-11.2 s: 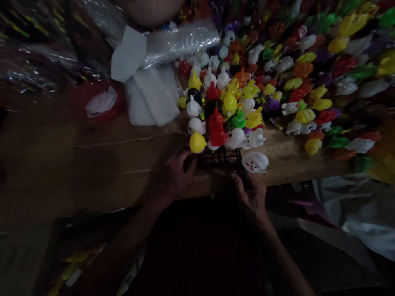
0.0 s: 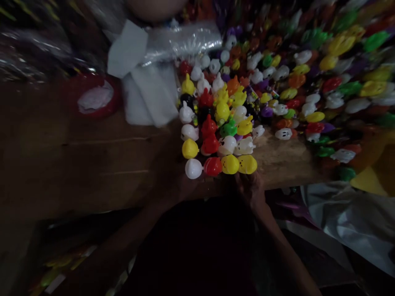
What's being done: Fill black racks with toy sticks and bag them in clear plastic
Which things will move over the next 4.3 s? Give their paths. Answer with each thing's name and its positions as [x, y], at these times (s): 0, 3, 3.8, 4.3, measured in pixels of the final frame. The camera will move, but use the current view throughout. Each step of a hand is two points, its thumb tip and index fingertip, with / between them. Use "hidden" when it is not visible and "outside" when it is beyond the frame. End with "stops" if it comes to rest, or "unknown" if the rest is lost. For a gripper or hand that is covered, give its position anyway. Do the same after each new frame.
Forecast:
yellow toy stick: [248, 164] [238, 165] stops
left hand: [205, 171]/[199, 167] [166, 96]/[153, 82] [162, 87]/[146, 84] [148, 80]/[146, 84]
right hand: [235, 171]/[235, 164] [242, 159]/[237, 147] [240, 161]/[239, 151] [240, 159]/[239, 149]

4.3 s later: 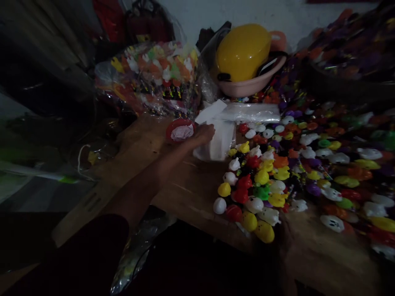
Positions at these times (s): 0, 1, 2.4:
clear plastic bag: [216, 140] [217, 142] [193, 150]
left hand: [215, 132]/[212, 133] [220, 136]/[211, 130] [190, 144]/[190, 145]

